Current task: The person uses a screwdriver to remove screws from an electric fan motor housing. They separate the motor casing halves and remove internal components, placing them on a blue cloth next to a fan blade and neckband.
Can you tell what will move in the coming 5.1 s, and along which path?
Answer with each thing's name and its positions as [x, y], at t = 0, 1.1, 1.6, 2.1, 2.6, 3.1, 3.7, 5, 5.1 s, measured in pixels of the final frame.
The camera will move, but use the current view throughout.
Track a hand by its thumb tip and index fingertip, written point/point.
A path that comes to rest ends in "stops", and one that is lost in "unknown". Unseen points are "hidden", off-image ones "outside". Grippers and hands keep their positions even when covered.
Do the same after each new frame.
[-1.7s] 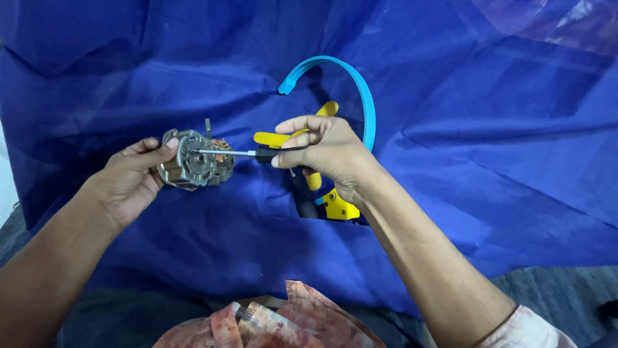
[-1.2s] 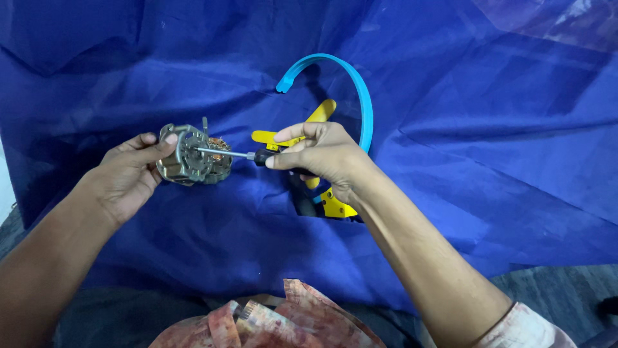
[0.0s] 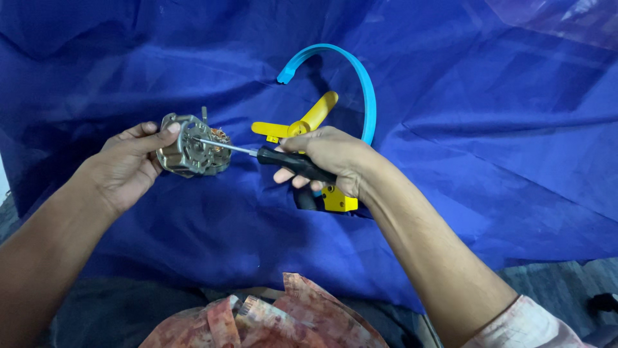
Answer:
dark silver motor casing half: [184, 145] [191, 146] [192, 148] [192, 147] [199, 146] [213, 152] [215, 169] stops
black-handled Phillips screwdriver: [266, 156] [276, 164] [278, 170] [284, 159] [267, 176] [273, 210] stops
left hand: [174, 128]/[155, 130] [181, 127]/[162, 129] [182, 127]/[164, 132] [174, 121]/[166, 123] [179, 123]/[174, 124] [195, 130]/[184, 134] [211, 146]/[198, 144] [218, 152]/[211, 149] [211, 151]/[213, 146]
right hand: [281, 139]/[279, 151] [282, 150]/[283, 186] [267, 162]/[283, 179] [276, 149]/[285, 165] [269, 183]/[277, 178] [258, 162]/[264, 160] [228, 159]/[233, 160] [233, 156]/[230, 174] [232, 158]/[237, 170]

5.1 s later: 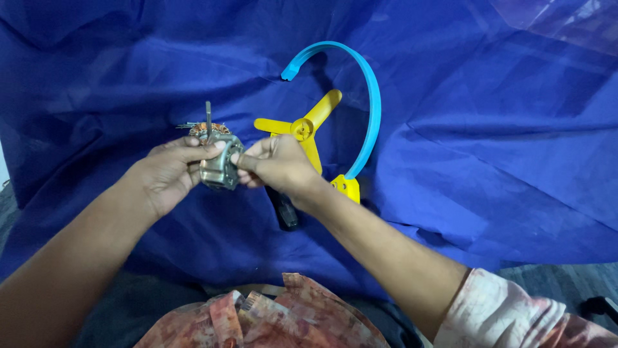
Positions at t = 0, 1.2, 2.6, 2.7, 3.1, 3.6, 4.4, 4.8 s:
dark silver motor casing half: [220, 162] [223, 167] [278, 151] stops
light silver motor casing half: hidden hidden hidden hidden [217, 152] [219, 161] [201, 173] [212, 174]
copper-wound stator with rotor shaft: [210, 131] [210, 131] [212, 139] [212, 137] [198, 140] [196, 166] hidden hidden
left hand: [216, 146]/[218, 142] [192, 147]/[201, 145] [233, 152]/[198, 127] [231, 150]/[198, 131] [207, 142]/[193, 142] [190, 150]/[212, 153] [178, 153]/[200, 154] [186, 152]/[215, 154]
right hand: [236, 155]/[241, 167] [247, 167]/[242, 169] [291, 157]/[290, 162] [285, 155]/[282, 160] [251, 168]/[248, 166] [207, 196]/[233, 132] [198, 209]/[214, 145] [240, 167]/[253, 144]

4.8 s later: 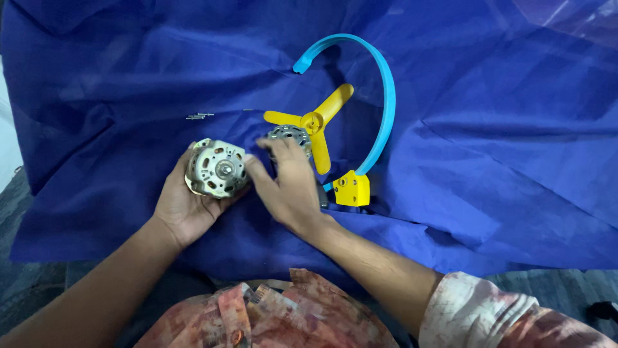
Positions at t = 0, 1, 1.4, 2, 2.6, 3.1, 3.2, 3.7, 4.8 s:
light silver motor casing half: [218, 169] [207, 176] [212, 170] [224, 171] [226, 170] [229, 172] [231, 172] [252, 170] [285, 160]
black-handled Phillips screwdriver: hidden [277, 201] [284, 174] [250, 169] [251, 167] [257, 170] [259, 170] hidden [293, 213]
left hand: [192, 146]/[222, 148] [179, 152]/[202, 151] [175, 149]/[203, 146] [198, 148]/[217, 156] [196, 150]/[224, 157] [196, 149]/[221, 157] [198, 145]/[217, 156] [177, 146]/[211, 151] [178, 145]/[214, 156]
right hand: [247, 163]/[261, 139] [262, 184]/[277, 189] [252, 173]/[264, 179] [205, 191]/[254, 166] [206, 187]/[257, 168] [213, 188]/[255, 169] [214, 191]/[255, 166] [235, 186]/[266, 159] [310, 135]/[256, 140]

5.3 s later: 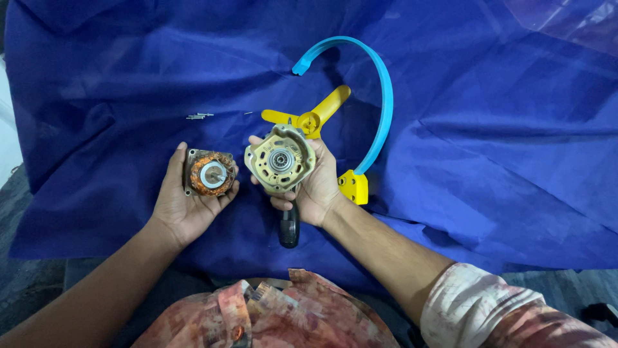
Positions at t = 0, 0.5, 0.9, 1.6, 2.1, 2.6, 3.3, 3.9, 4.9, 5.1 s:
light silver motor casing half: [280, 159] [278, 159] [270, 161] [258, 176] [264, 186] stops
copper-wound stator with rotor shaft: [210, 173] [215, 170] [209, 162] [192, 118] [252, 98] [252, 73] [243, 50] [237, 63] [298, 66] [307, 75]
black-handled Phillips screwdriver: [290, 213] [289, 204] [292, 194] [296, 158] [320, 105] [327, 82] [343, 72] [318, 78] [333, 121] [334, 130]
left hand: [181, 143]/[217, 155] [191, 155]/[217, 155] [186, 142]/[213, 147] [163, 97]/[210, 102] [219, 77]/[264, 74] [217, 40]/[258, 49] [209, 24]/[272, 37] [214, 48]/[264, 52] [282, 85]/[264, 14] [283, 102]/[277, 12]
right hand: [303, 136]/[250, 142] [299, 135]/[251, 144] [294, 143]/[263, 161] [269, 157]/[290, 154] [270, 95]/[284, 82] [292, 52]/[291, 58] [300, 33]/[293, 44] [262, 79]/[265, 37] [340, 55]/[302, 66] [352, 70]/[310, 75]

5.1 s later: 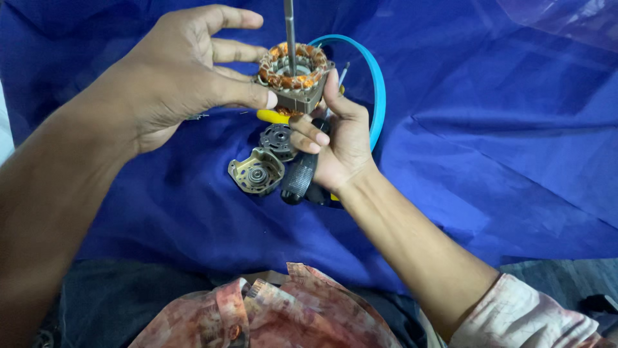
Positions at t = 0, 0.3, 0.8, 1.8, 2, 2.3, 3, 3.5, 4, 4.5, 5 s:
light silver motor casing half: [257, 173] [257, 173] [257, 173] [257, 173] [256, 165] [259, 149] [245, 131] [223, 116] [199, 147] [215, 135] [225, 122]
copper-wound stator with rotor shaft: [295, 75] [256, 122] [240, 163] [209, 118] [220, 127] [212, 128] [232, 148] stops
black-handled Phillips screwdriver: [322, 128] [302, 154] [283, 180] [290, 160] [289, 167] [297, 150] [294, 123] [299, 152] [257, 174] stops
black-handled flat screwdriver: [304, 183] [304, 183] [304, 183] [304, 183] [304, 183] [304, 183] [304, 183] [304, 183] [304, 183] [318, 175] [332, 167]
blue neckband with yellow mount: [375, 70] [375, 70] [375, 70] [375, 70] [375, 70] [375, 70] [375, 70] [375, 70] [375, 70] [375, 70] [359, 100]
left hand: [271, 99]/[266, 17] [244, 69]/[242, 82] [225, 136]/[222, 148] [196, 117]/[202, 124] [209, 128]/[211, 131] [216, 138]/[212, 133] [195, 101]/[199, 90] [239, 131]/[231, 113] [199, 132]/[197, 134] [183, 113]/[200, 109] [187, 105]/[228, 98]
right hand: [337, 71]/[298, 76] [283, 97]/[273, 116] [245, 134]/[260, 149] [259, 172]/[278, 176] [269, 174]/[278, 173] [272, 155]/[283, 160] [257, 122]/[273, 134] [280, 104]/[274, 128] [286, 144]/[280, 134] [297, 176]/[302, 162] [313, 170]/[327, 161]

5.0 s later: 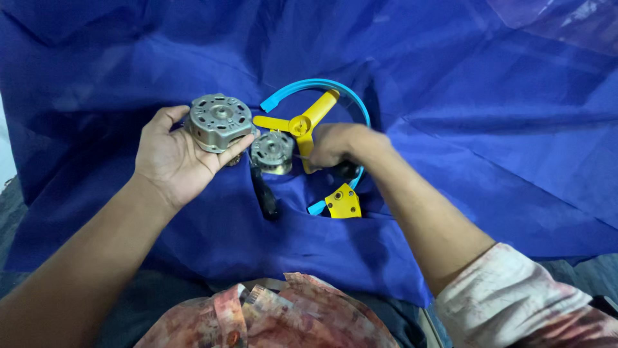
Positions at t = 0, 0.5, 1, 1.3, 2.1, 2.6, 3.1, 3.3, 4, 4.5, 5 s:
light silver motor casing half: [220, 122] [194, 119] [190, 98] [183, 91] [191, 95] [185, 100] [192, 103] [207, 110] [205, 107] [205, 106] [197, 99]
black-handled flat screwdriver: [328, 165] [287, 135] [258, 129] [261, 138] [265, 145] [268, 145] [266, 148] [265, 145] [277, 152] stops
left hand: [185, 106]/[226, 98] [159, 94]/[207, 106] [155, 70]/[184, 51] [151, 51]/[184, 40] [164, 50]/[194, 52] [159, 56]/[188, 55] [169, 59]/[196, 59] [187, 70]/[215, 69] [184, 65]/[212, 61] [187, 66]/[213, 62] [173, 59]/[202, 58]
right hand: [311, 170]/[326, 160] [268, 121]/[264, 139] [243, 121]/[238, 138] [246, 119]/[236, 146] [246, 121]/[252, 148] [247, 122]/[256, 151] [243, 123]/[257, 154] [238, 113]/[254, 147] [253, 128]/[269, 160] [249, 125]/[265, 158] [254, 124]/[271, 159]

